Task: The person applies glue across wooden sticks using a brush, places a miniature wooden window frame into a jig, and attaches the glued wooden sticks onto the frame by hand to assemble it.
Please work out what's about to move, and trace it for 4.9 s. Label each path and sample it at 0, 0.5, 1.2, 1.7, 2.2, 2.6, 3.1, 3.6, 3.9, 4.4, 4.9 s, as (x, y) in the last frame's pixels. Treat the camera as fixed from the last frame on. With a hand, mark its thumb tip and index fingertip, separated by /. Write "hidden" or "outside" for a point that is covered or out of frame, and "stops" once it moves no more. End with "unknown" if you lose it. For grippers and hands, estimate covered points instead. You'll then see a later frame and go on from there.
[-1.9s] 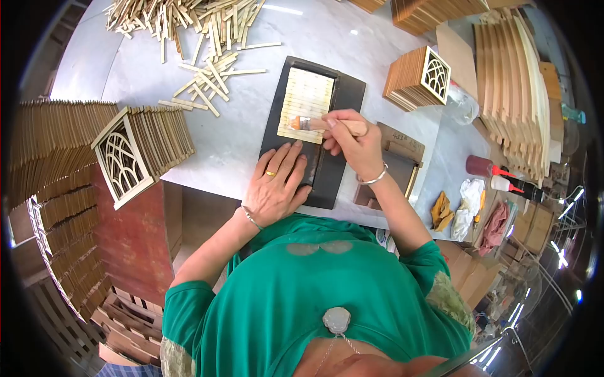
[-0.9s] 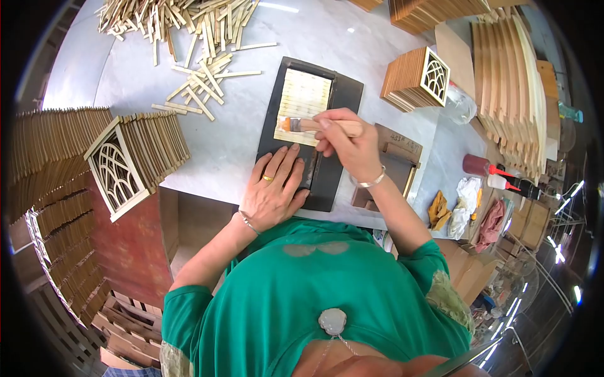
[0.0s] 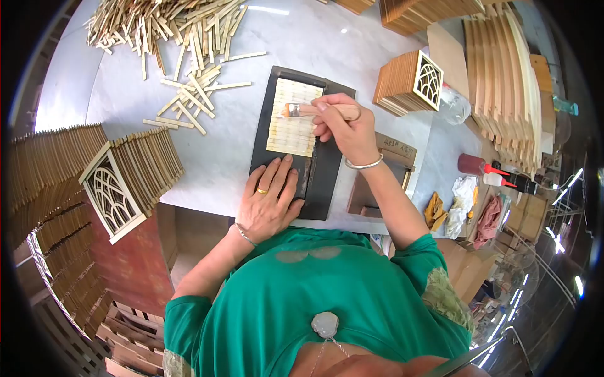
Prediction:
wooden-handled glue brush: (321, 111) (326, 94) (336, 116) (313, 137) (409, 153) (467, 144) (448, 129) (454, 133) stops
left hand: (297, 202)/(293, 173) (298, 202)/(293, 173) (297, 201)/(293, 173) (297, 201)/(293, 173) (299, 202)/(296, 172) (294, 201)/(291, 173) (295, 202)/(293, 171) (278, 191)/(277, 159) (291, 199)/(285, 160) (289, 205)/(283, 159) (292, 196)/(291, 162)
right hand: (321, 104)/(314, 105) (327, 86)/(321, 88) (338, 110)/(330, 110) (312, 133)/(306, 130) (433, 157)/(417, 151) (467, 149)/(466, 146) (449, 136)/(449, 134) (423, 190)/(428, 185) (395, 209)/(400, 205) (390, 220)/(397, 212) (389, 217)/(396, 210)

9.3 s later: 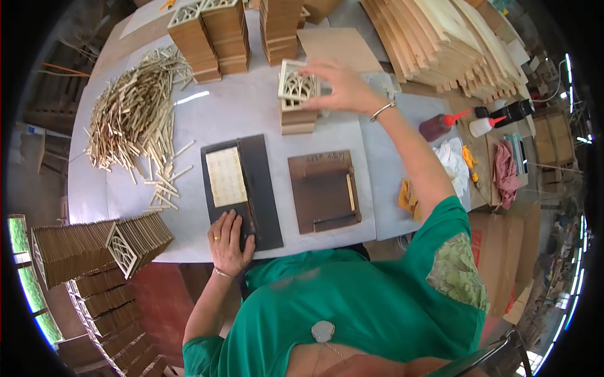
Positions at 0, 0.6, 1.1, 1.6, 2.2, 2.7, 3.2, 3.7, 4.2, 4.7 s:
miniature wooden window frame: (298, 81) (350, 184) (320, 195) (331, 193) stops
thin wooden stick: hidden hidden hidden hidden (226, 205) (225, 203) (225, 208) (315, 208) (332, 175) (329, 174)
left hand: (249, 236)/(238, 218) (280, 231)/(280, 217) (307, 222)/(306, 205) (326, 220)/(326, 201) (249, 220)/(245, 214) (214, 207)/(210, 203) (209, 216)/(209, 215) (294, 216)/(294, 212) (309, 182)/(311, 176) (305, 182)/(307, 175)
right hand: (307, 107)/(301, 72) (370, 197)/(349, 179) (330, 218)/(326, 198) (343, 212)/(339, 194) (264, 194)/(271, 193) (247, 191)/(253, 190) (248, 194)/(255, 193) (332, 199)/(338, 204) (348, 193)/(346, 182) (345, 190)/(339, 176)

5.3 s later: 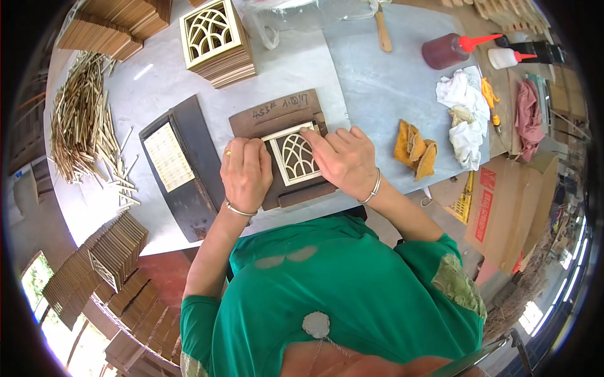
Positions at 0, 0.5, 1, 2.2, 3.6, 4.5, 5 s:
thin wooden stick: hidden hidden hidden (174, 189) (297, 190) (310, 185) (308, 185)
left hand: (260, 148)/(260, 143) (262, 144)/(263, 140) (269, 177)/(268, 161) (201, 198)/(194, 191) (266, 191)/(267, 193) (289, 206)/(289, 190) (294, 208)/(296, 189)
right hand: (318, 147)/(305, 130) (323, 141)/(311, 126) (328, 168)/(314, 158) (251, 167)/(259, 167) (305, 220)/(291, 200) (315, 206)/(309, 183) (332, 200)/(327, 183)

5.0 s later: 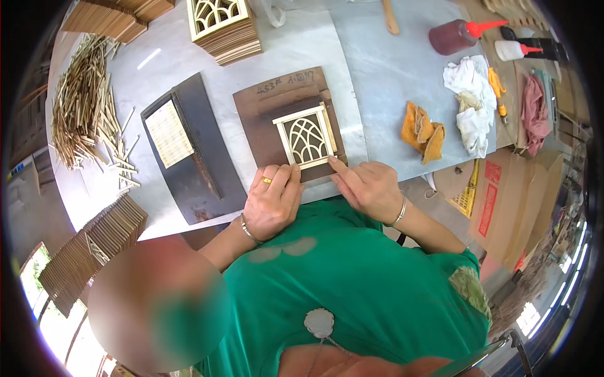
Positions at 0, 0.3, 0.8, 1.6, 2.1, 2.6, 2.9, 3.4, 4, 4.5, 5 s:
miniature wooden window frame: (306, 139) (306, 139) (307, 139) (100, 261) (102, 252) (93, 256) stops
miniature wooden window frame: (217, 12) (217, 12) (217, 12) (217, 12) (217, 12) (211, 4) (225, 3) (270, 90) (302, 132) stops
thin wooden stick: (299, 114) (299, 114) (298, 114) (83, 254) (88, 243) hidden hidden hidden hidden hidden hidden
thin wooden stick: (313, 163) (311, 166) (312, 168) (114, 279) (113, 265) hidden hidden hidden hidden hidden hidden
left hand: (298, 188)/(300, 168) (274, 164)/(273, 150) (285, 147)/(279, 144) (98, 276)/(95, 271) (102, 265)/(103, 261) (148, 262)/(140, 259) (178, 229)/(170, 222) (228, 189)/(224, 178) (287, 171)/(284, 150) (257, 166)/(252, 153) (166, 170)/(158, 168)
right hand: (337, 180)/(333, 161) (343, 175)/(339, 159) (337, 147)/(339, 141) (95, 255)/(105, 245) (94, 248)/(103, 235) (207, 31)/outside (232, 27)/outside (293, 130)/(265, 78) (322, 157)/(308, 128) (261, 135)/(273, 131) (191, 142)/(207, 135)

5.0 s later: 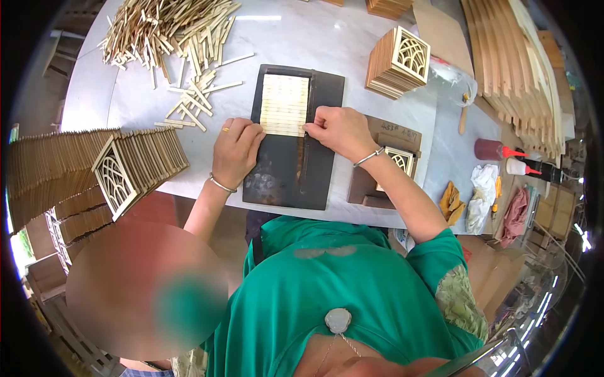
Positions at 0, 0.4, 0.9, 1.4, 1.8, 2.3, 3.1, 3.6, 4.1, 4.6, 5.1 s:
miniature wooden window frame: (395, 168) (395, 168) (395, 168) (395, 168) (395, 168) (395, 168) (389, 170) (382, 170) (384, 175) (395, 177) (395, 177)
thin wooden stick: (283, 134) (280, 134) (370, 176) (407, 156) (403, 152) (403, 153) (400, 153) (400, 153) (402, 159) (403, 159) hidden
left hand: (261, 134)/(259, 127) (252, 135)/(253, 134) (341, 173)/(341, 172) (379, 152)/(385, 149) (379, 148)/(385, 146) (378, 152)/(384, 149) (376, 173)/(377, 163) (375, 174)/(378, 164) (376, 187)/(379, 175) (263, 131)/(261, 126) (260, 133)/(257, 132)
right hand: (305, 126)/(322, 130) (306, 126)/(321, 129) (384, 174)/(386, 179) (415, 177)/(418, 167) (405, 172)/(410, 157) (408, 173)/(413, 158) (410, 193)/(409, 180) (409, 193)/(409, 181) (406, 193)/(404, 187) (313, 128)/(328, 131) (309, 122)/(325, 124)

